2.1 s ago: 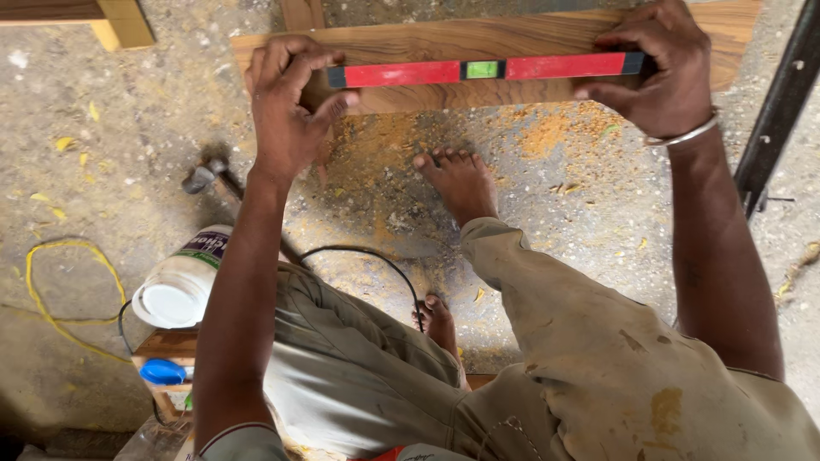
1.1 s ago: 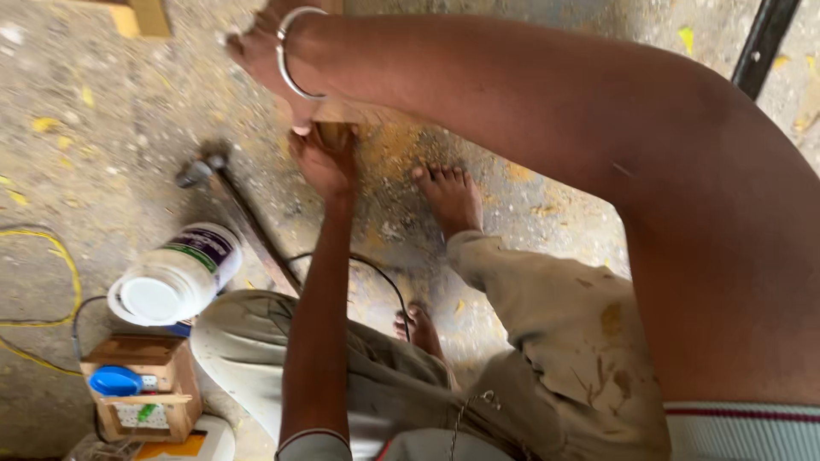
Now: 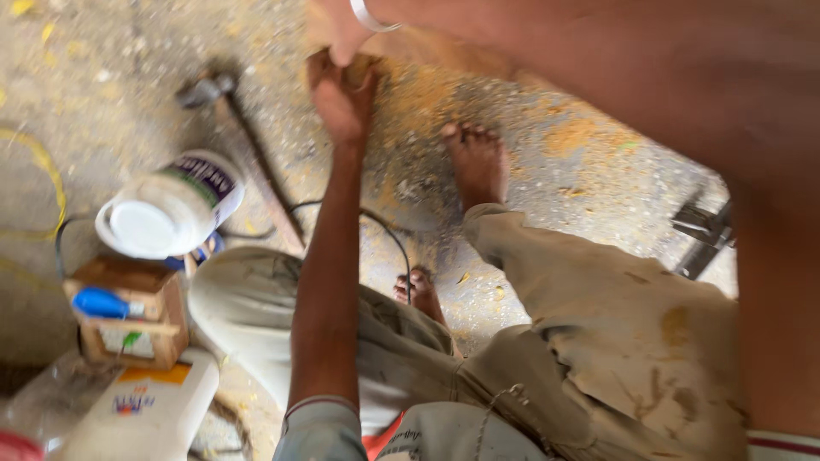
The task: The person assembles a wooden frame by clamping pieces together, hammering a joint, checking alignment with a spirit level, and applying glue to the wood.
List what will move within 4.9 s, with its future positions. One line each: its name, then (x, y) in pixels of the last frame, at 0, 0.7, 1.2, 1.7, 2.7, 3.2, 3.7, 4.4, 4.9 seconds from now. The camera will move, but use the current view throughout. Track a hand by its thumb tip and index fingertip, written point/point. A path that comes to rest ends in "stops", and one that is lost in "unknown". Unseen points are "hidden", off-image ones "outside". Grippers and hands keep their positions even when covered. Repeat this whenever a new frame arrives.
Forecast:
thick brown wood-grain beam: hidden hidden hidden hidden (548, 49) (548, 49) (485, 55) (558, 56) (563, 57)
thin wooden shim: (357, 70) (365, 62) (369, 68) (352, 63) (363, 78) (363, 78) (363, 76) (370, 68) (378, 70)
left hand: (373, 66)/(346, 49) (386, 68)/(349, 44) (387, 67)/(350, 48) (373, 52)/(355, 50) (261, 4)/(253, 26) (373, 94)/(327, 86) (385, 81)/(346, 60) (397, 72)/(348, 48) (400, 75)/(361, 47)

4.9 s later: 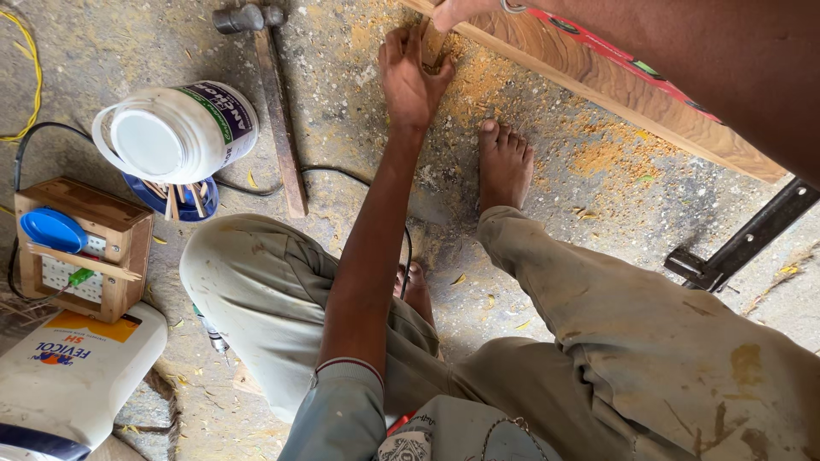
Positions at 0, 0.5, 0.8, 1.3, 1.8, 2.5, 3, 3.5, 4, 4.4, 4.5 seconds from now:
thick brown wood-grain beam: (606, 80) (610, 82) (598, 75) (602, 78) (603, 47) (600, 65) (594, 63) (597, 62) (608, 61) stops
left hand: (449, 57)/(418, 19) (449, 57)/(417, 19) (449, 51)/(417, 17) (444, 47)/(418, 22) outside outside outside outside outside outside (500, 23)/outside

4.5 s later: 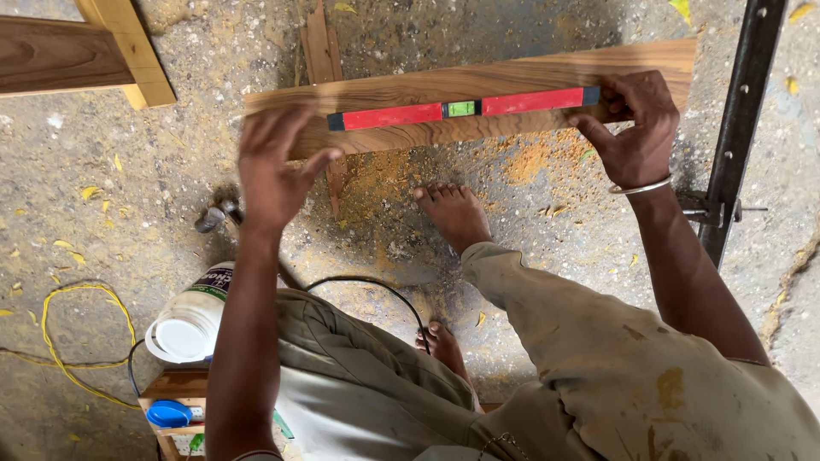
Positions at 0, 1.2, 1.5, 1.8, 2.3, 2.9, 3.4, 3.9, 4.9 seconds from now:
red spirit level: (463, 109) (416, 113) (272, 136) (224, 190) (265, 208) (271, 215) stops
thick brown wood-grain beam: (471, 101) (471, 101) (471, 101) (456, 95) (469, 94) (467, 103) (484, 114) (485, 135) (485, 135)
long pale wooden frame: (90, 54) (90, 54) (90, 54) (90, 54) (90, 54) (90, 54) (90, 54) (90, 54) outside
left hand: (340, 152)/(316, 110) (357, 161)/(334, 114) (250, 184)/(233, 173) (234, 226)/(239, 231) (273, 233)/(252, 230) (140, 208)/(108, 208) (249, 218)/(210, 199) outside outside
right hand: (565, 117)/(600, 90) (514, 89)/(526, 77) (444, 83)/(458, 52) (450, 96)/(473, 69) (441, 93)/(473, 74) (431, 95)/(466, 78) (431, 99)/(461, 80) (366, 115)/(397, 121) outside

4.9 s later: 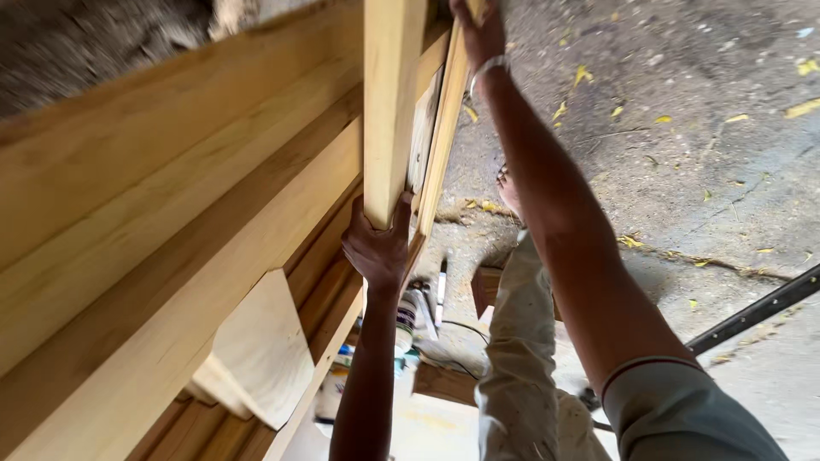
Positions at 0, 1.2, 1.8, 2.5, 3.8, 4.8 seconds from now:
long pale wooden frame: (416, 115) outside (468, 439) (501, 384) (502, 368) (501, 369)
left hand: (408, 196)/(377, 195) outside outside (462, 427)/(450, 422) (467, 412)/(451, 397) unknown
right hand: (450, 8)/(479, 3) outside outside (540, 439)/(551, 425) (538, 421)/(550, 407) (545, 412)/(559, 398)

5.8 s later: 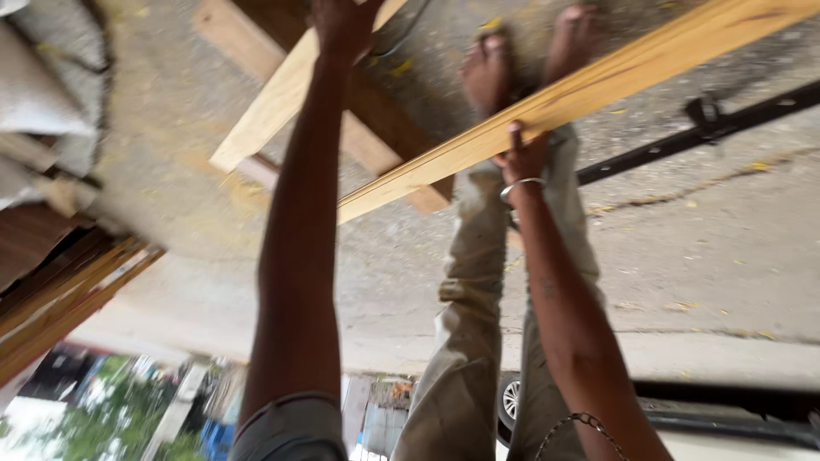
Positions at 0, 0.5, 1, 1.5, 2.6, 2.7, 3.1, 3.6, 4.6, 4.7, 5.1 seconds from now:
long pale wooden frame: (436, 83) (445, 71) (463, 56) (471, 47) (491, 40) (483, 34) (489, 40) (488, 32) (499, 30) (500, 31) (517, 8)
left hand: outside outside (410, 10)/outside (400, 12)/outside outside outside outside outside outside outside outside
right hand: (513, 126)/(533, 121) (513, 123)/(542, 115) (542, 104)/(614, 95) (543, 107)/(616, 91) (561, 112)/(632, 83) (563, 111)/(629, 81) (549, 125)/(626, 86) (560, 116)/(627, 85) (589, 94)/(601, 94) (583, 103)/(601, 105) (710, 69)/(711, 63)

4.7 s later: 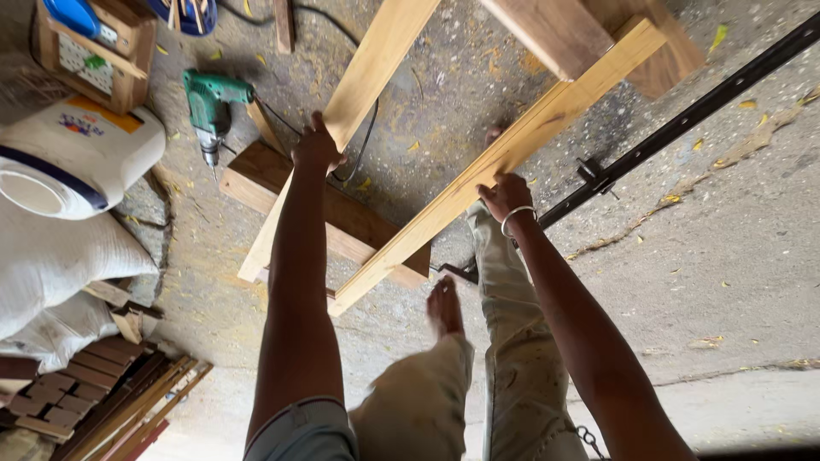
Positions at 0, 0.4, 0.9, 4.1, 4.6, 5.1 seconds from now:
long pale wooden frame: (416, 154) (425, 137) stops
left hand: (344, 142)/(317, 103) (316, 1)/outside outside unknown
right hand: (479, 190)/(496, 188) (530, 160)/(539, 154) (484, 203)/(490, 193) (443, 210)/(443, 207) stops

